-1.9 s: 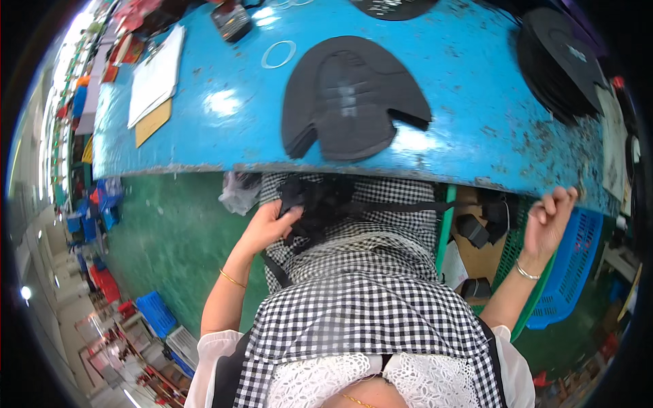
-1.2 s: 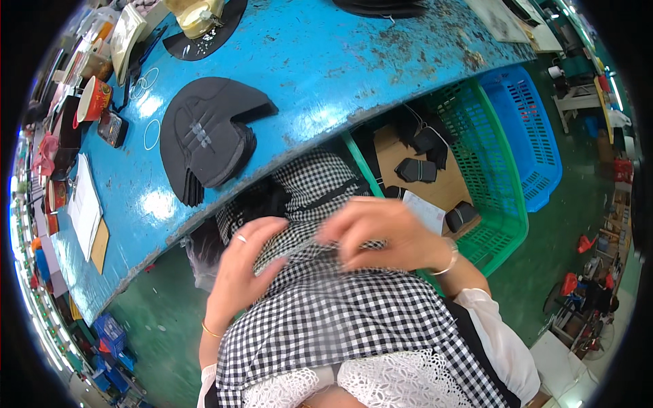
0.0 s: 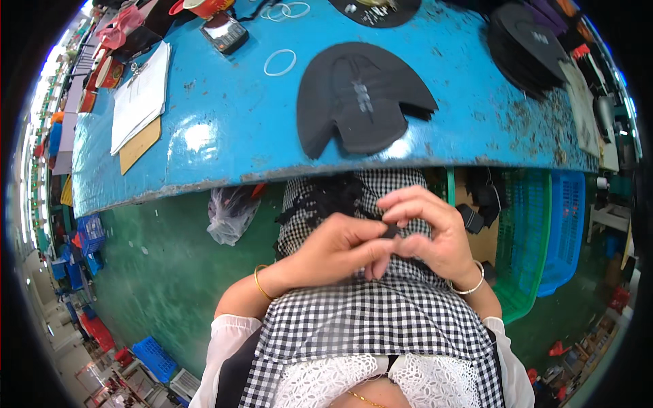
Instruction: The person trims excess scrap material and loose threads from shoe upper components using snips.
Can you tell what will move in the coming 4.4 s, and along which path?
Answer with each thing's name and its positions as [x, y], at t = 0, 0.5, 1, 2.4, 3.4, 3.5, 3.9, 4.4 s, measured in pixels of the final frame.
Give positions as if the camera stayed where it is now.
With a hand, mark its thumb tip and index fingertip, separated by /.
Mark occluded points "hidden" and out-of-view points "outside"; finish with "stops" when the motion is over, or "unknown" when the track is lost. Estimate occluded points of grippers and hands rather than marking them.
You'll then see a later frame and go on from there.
black webbing strap: [388, 231] [304, 182] [251, 182] [311, 177] [301, 183] [295, 184] [203, 136] [291, 134]
blue-handled thread snips: hidden outside outside [440, 104] [496, 118] [499, 116] [471, 94] [471, 90]
left hand: [389, 244]/[391, 260] [285, 185]/[288, 183] [252, 173]/[252, 166] [298, 137]/[304, 139] [286, 134]/[290, 136] [282, 132]/[288, 133] [147, 64]/[153, 62] [361, 106]/[360, 105]
right hand: [392, 242]/[389, 220] [305, 92]/[309, 88] [321, 0]/[329, 3] [431, 77]/[426, 81] [509, 135]/[514, 138] [500, 122]/[509, 121] [473, 101]/[474, 100] [465, 93]/[464, 93]

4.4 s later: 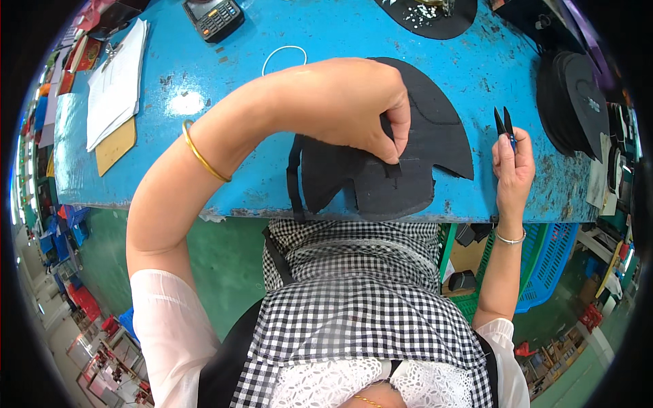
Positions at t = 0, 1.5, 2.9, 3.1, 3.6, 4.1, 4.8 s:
black webbing strap: [294, 178] [297, 181] [299, 179] [287, 153] [271, 143] [283, 136] [280, 129]
blue-handled thread snips: [507, 133] [421, 164] [429, 123] [430, 161] [437, 138] [402, 222] [527, 163]
black shoe upper: [393, 148] [393, 148] [393, 148] [393, 148] [382, 135] [390, 142] [496, 108]
left hand: [388, 155]/[386, 148] [382, 116]/[379, 113] [384, 107]/[389, 96] [360, 57]/[363, 57] [333, 40]/[333, 43] [346, 11]/[336, 16] [353, 39]/[342, 41]
right hand: [501, 137]/[499, 135] [431, 165]/[439, 157] [425, 136]/[441, 117] [418, 165]/[427, 138] [408, 152]/[415, 147] [410, 224]/[409, 187] [519, 161]/[501, 161]

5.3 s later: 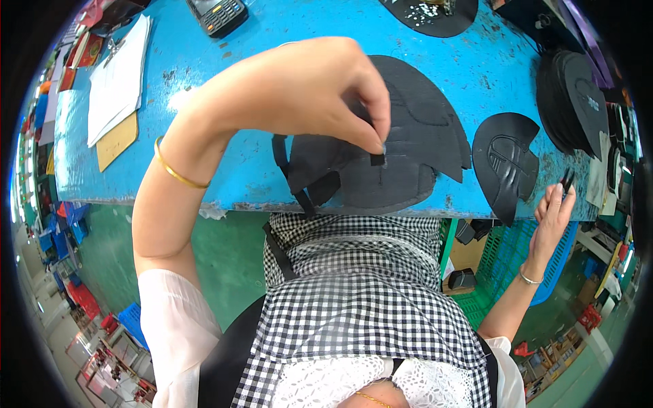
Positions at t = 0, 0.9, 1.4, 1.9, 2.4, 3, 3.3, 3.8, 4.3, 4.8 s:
black webbing strap: [283, 163] [293, 163] [296, 166] [297, 171] [297, 175] [255, 138] [284, 170] [293, 176] [300, 173] [301, 172]
blue-handled thread snips: [565, 186] [414, 165] [419, 126] [421, 123] [417, 126] [428, 141] [432, 148] [441, 162] [419, 144] [420, 116]
black shoe upper: [386, 141] [386, 141] [386, 141] [386, 141] [386, 141] [417, 122] [516, 148] [497, 126] stops
left hand: [367, 145]/[365, 136] [368, 120]/[366, 111] [368, 115]/[360, 107] [368, 116]/[364, 106] [366, 106]/[361, 96] outside [374, 127]/[367, 119] [388, 145]/[383, 128] [379, 115]/[371, 106] [371, 108]/[373, 99]
right hand: [554, 184]/[555, 176] [421, 168]/[428, 160] [412, 135]/[434, 122] [414, 131]/[433, 120] [407, 142]/[427, 124] [449, 168]/[447, 127] [558, 162]/[545, 151] [447, 165]/[453, 154] [422, 148]/[431, 137] [408, 126]/[426, 112]

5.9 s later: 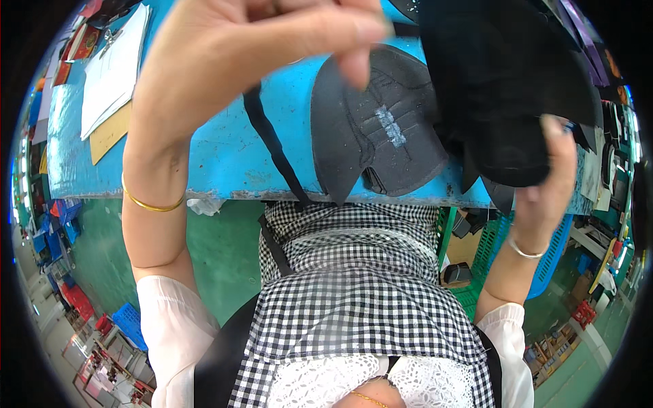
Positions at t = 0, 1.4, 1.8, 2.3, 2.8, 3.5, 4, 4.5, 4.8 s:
black webbing strap: [271, 143] [303, 168] [302, 169] [278, 138] [273, 141] [300, 184] [286, 145] [329, 118] [245, 166]
blue-handled thread snips: hidden [418, 123] [408, 95] [370, 173] [440, 106] hidden hidden [461, 128] [467, 136]
black shoe upper: [500, 87] [502, 133] [502, 133] [502, 133] [502, 133] hidden hidden hidden hidden
black shoe upper: [386, 122] [386, 122] [386, 122] [386, 122] [401, 101] [505, 146] [504, 131] stops
black shoe upper: hidden hidden hidden hidden hidden [377, 116] [345, 145] [387, 148] [386, 147]
stack of black shoe uppers: [386, 135] [386, 135] [386, 135] [386, 135] [386, 135] [386, 135] [341, 157] [367, 159] [340, 155]
left hand: outside [369, 104]/[366, 96] [361, 100]/[362, 91] [327, 29]/[332, 32] [308, 2]/outside [303, 162]/[312, 155] [285, 147]/[296, 139] [325, 121]/[335, 112] [159, 87]/[176, 62]
right hand: [526, 150]/[539, 115] [422, 128]/[427, 116] [401, 108]/[416, 88] [397, 170]/[381, 136] [413, 109]/[426, 94] [543, 129]/[523, 116] [374, 103]/[374, 87] [452, 130]/[442, 109] [456, 139]/[447, 113]

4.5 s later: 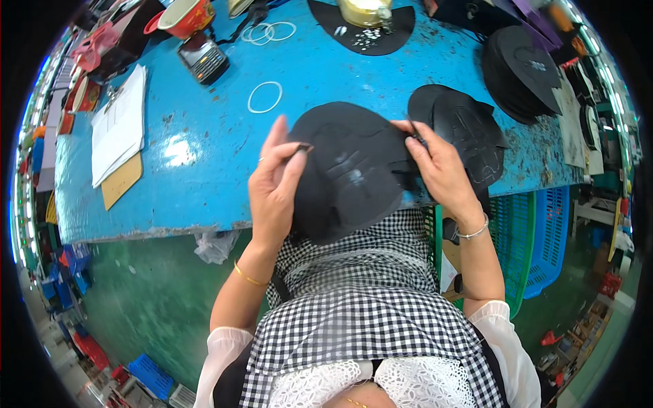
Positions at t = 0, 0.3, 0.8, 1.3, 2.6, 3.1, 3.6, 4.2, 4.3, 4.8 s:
black webbing strap: [301, 153] [238, 200] [266, 209] [270, 219] [278, 196] [255, 185] [276, 206] [285, 200] stops
blue-handled thread snips: [418, 137] [425, 143] [434, 123] [395, 177] [377, 169] [467, 150] [522, 141] [388, 198] [383, 182] [375, 154]
black shoe upper: [350, 168] [348, 167] [339, 173] [339, 173] [339, 173] [390, 121] [437, 135] stops
stack of black shoe uppers: [337, 182] [312, 182] [301, 194] stops
left hand: [298, 156]/[305, 148] [164, 140]/[175, 120] [333, 172]/[329, 165] [348, 179]/[345, 169] [321, 127]/[318, 124] [294, 105]/[298, 100] [350, 181]/[348, 174] [344, 158]/[335, 148] [345, 155]/[336, 146] [339, 153]/[334, 148]
right hand: [409, 141]/[399, 125] [415, 148]/[404, 128] [426, 130]/[416, 113] [400, 180]/[401, 170] [373, 178]/[375, 158] [408, 148]/[395, 123] [516, 149]/[509, 138] [394, 201]/[397, 192] [391, 185]/[395, 176] [370, 164]/[383, 146]

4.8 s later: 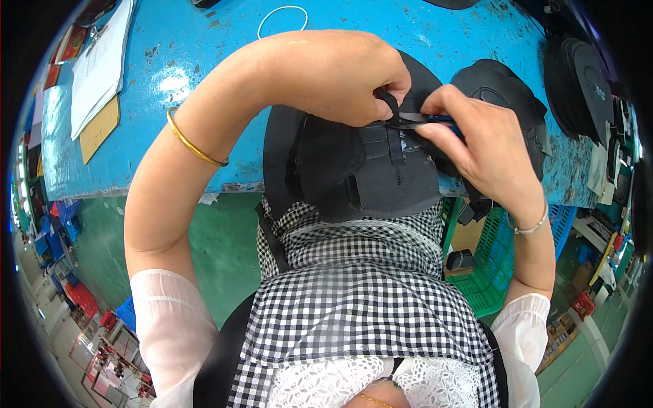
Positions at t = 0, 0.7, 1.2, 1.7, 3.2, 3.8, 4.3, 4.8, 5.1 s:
black webbing strap: [298, 158] [288, 164] [290, 169] [270, 162] [303, 170] [303, 160] [299, 155] [275, 124] [368, 131]
blue-handled thread snips: [426, 120] [409, 129] [422, 100] [379, 172] [422, 166] [429, 113] [391, 147] [366, 145] [538, 101]
black shoe upper: [388, 141] [388, 141] [388, 141] [382, 126] [501, 108] [501, 108] [501, 108] [501, 108] hidden
black shoe upper: hidden hidden hidden hidden [390, 140] [390, 140] [390, 140] [382, 113] [503, 129]
left hand: [379, 107]/[374, 100] [365, 208]/[368, 207] [365, 189]/[369, 186] [272, 85]/[290, 73] [384, 115]/[380, 100] [372, 103]/[372, 92] [385, 62]/[380, 63] outside [425, 157]/[441, 144]
right hand: [418, 131]/[437, 114] [409, 134]/[407, 117] [408, 108]/[412, 97] [394, 173]/[387, 138] [432, 165]/[440, 155] [422, 126]/[442, 106] [417, 157]/[409, 129] [392, 138]/[392, 118] [517, 104]/[502, 96]

